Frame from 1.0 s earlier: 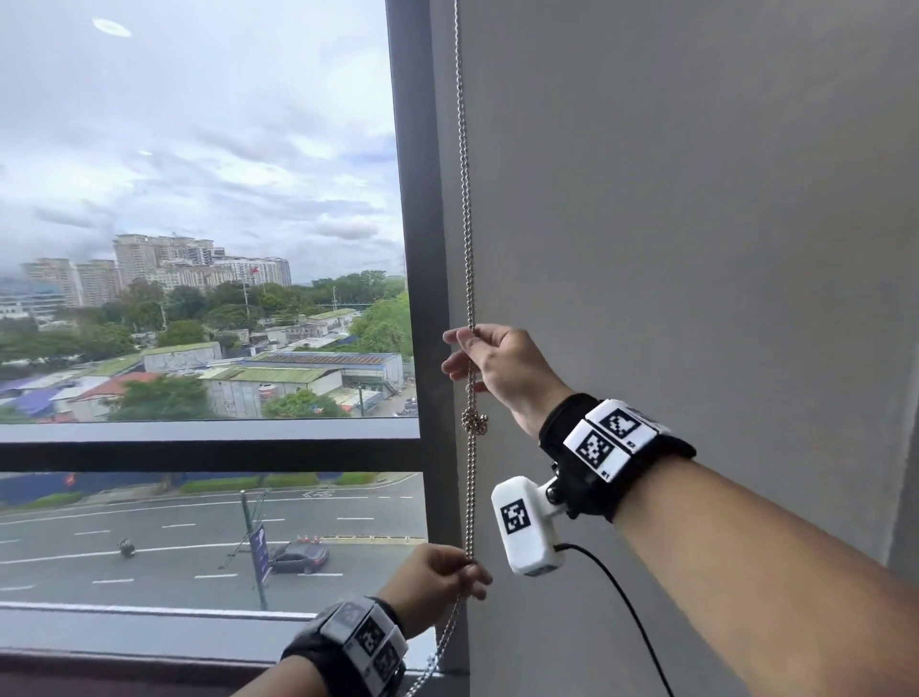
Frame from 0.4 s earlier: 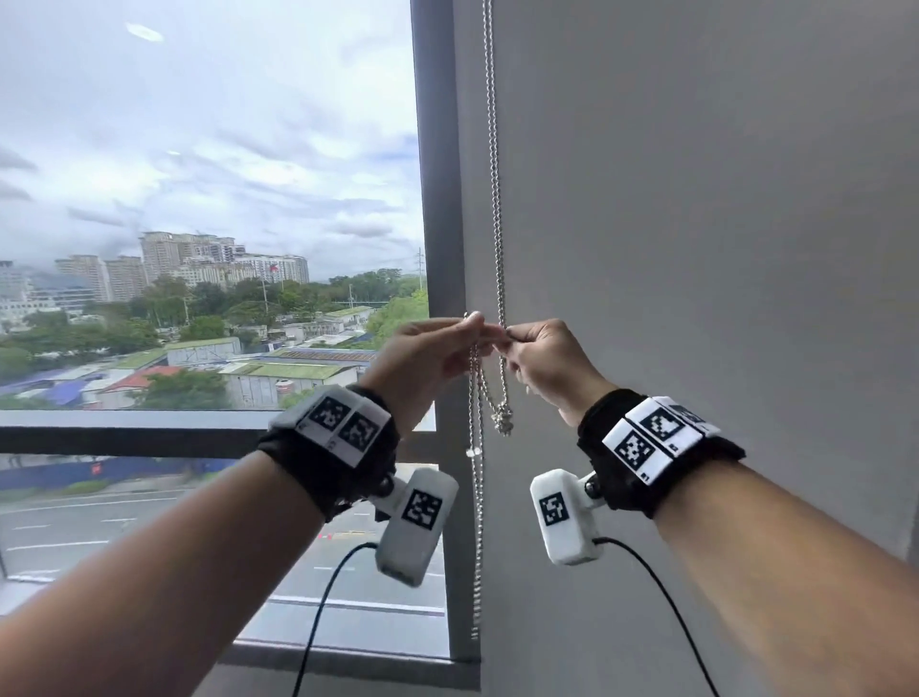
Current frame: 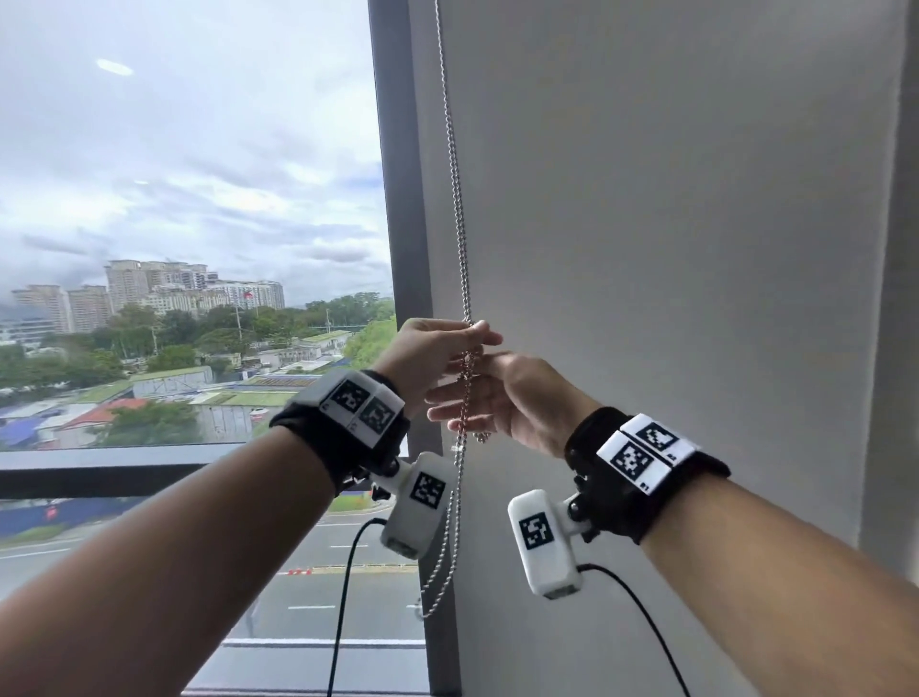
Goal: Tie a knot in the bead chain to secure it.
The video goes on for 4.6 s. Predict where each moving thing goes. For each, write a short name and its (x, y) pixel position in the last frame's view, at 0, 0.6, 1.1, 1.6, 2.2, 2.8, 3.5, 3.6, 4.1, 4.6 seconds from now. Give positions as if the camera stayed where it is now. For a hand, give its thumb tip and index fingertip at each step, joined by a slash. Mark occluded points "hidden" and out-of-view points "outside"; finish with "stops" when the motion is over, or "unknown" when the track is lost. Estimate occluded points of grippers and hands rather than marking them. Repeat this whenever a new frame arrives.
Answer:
silver bead chain: (470, 377) (467, 384) (468, 418) (451, 409) (490, 394) (475, 446) (458, 460) (458, 461) (467, 465) (486, 468)
left hand: (488, 327)/(493, 343) (477, 370)/(489, 332) (489, 393)/(488, 341) (444, 375)/(451, 365) (432, 485)/(404, 516) (424, 519)/(419, 547) (448, 564)/(456, 577) (447, 561)/(455, 581) (456, 573)/(459, 601) (468, 584)/(473, 618)
right hand: (472, 353)/(436, 377) (478, 352)/(472, 356) (462, 367)/(454, 367) (460, 390)/(467, 405) (494, 394)/(494, 406) (471, 401)/(472, 434) (445, 430)/(445, 450) (446, 431)/(445, 453) (462, 434)/(456, 458) (484, 438)/(473, 456)

